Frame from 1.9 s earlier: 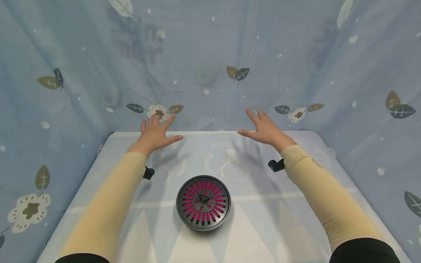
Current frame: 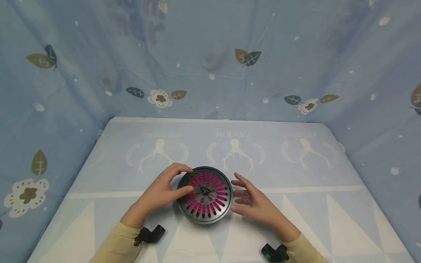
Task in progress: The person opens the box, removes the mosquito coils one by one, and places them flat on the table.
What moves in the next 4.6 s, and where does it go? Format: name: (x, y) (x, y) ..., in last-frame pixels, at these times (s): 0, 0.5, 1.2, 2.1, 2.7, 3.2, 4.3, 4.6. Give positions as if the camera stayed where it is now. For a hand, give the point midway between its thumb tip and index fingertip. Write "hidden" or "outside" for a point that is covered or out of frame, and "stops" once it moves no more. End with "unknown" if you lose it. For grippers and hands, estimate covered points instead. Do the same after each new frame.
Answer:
black slotted round lid: (205, 193) (207, 194) (207, 192) (175, 159) (164, 156) (160, 155) stops
left hand: (190, 181) (202, 189) (205, 190) (172, 156) (162, 153) (157, 152) (168, 172) (175, 182)
right hand: (231, 191) (224, 198) stops

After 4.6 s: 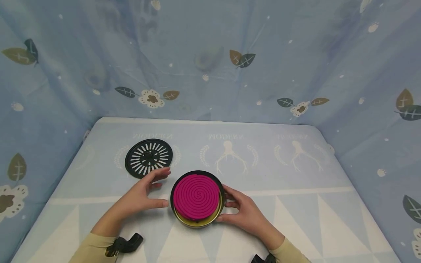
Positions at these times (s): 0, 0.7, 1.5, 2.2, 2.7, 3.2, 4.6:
left hand: (167, 186) (176, 198) stops
right hand: (218, 201) (217, 202) (220, 196) (205, 181) (201, 185) (200, 186) (209, 188)

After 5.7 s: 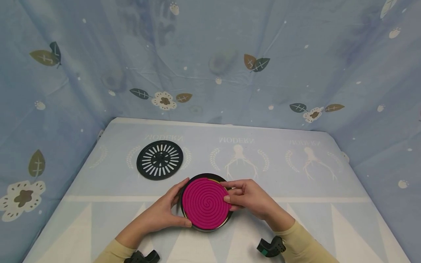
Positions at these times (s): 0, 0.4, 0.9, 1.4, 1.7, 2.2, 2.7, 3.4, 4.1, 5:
pink spiral mosquito coil: (206, 204) (214, 193) (230, 175) (239, 161) (242, 156) (244, 149) (243, 145) stops
right hand: (220, 192) (228, 183) (243, 169) (252, 158) (254, 153) (255, 146) (254, 142) (251, 141) (253, 141) (257, 142)

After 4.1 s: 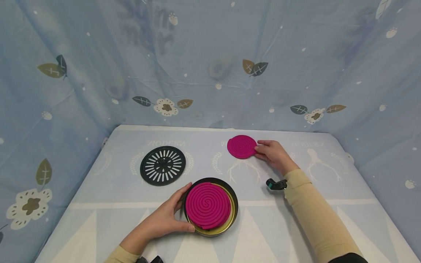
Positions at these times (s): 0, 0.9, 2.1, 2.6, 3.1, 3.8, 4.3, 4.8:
right hand: (255, 144) (259, 146) (253, 151) (245, 158) (235, 165) (220, 179) (216, 185) (215, 186)

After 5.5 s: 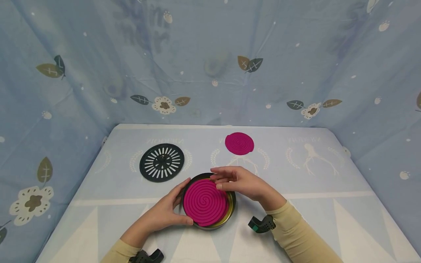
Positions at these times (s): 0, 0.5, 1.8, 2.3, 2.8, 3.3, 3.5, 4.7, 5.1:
pink spiral mosquito coil: (205, 202) (205, 202) (208, 203) (209, 203) (209, 200) (217, 185) (222, 179) (246, 155) (254, 151)
right hand: (212, 180) (212, 178) (217, 185) (218, 188) (219, 185) (227, 173) (231, 169) (258, 150) (266, 147)

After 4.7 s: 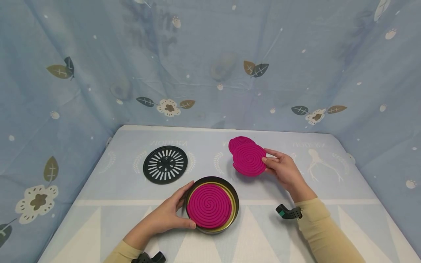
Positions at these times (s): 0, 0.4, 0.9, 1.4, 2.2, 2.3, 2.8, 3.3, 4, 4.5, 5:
pink spiral mosquito coil: (250, 159) (258, 155) (264, 151) (270, 148) (277, 147) (277, 147) (276, 149) stops
right hand: (261, 155) (270, 151) (276, 148) (282, 146) (289, 145) (289, 145) (288, 146) (289, 148) (293, 150) stops

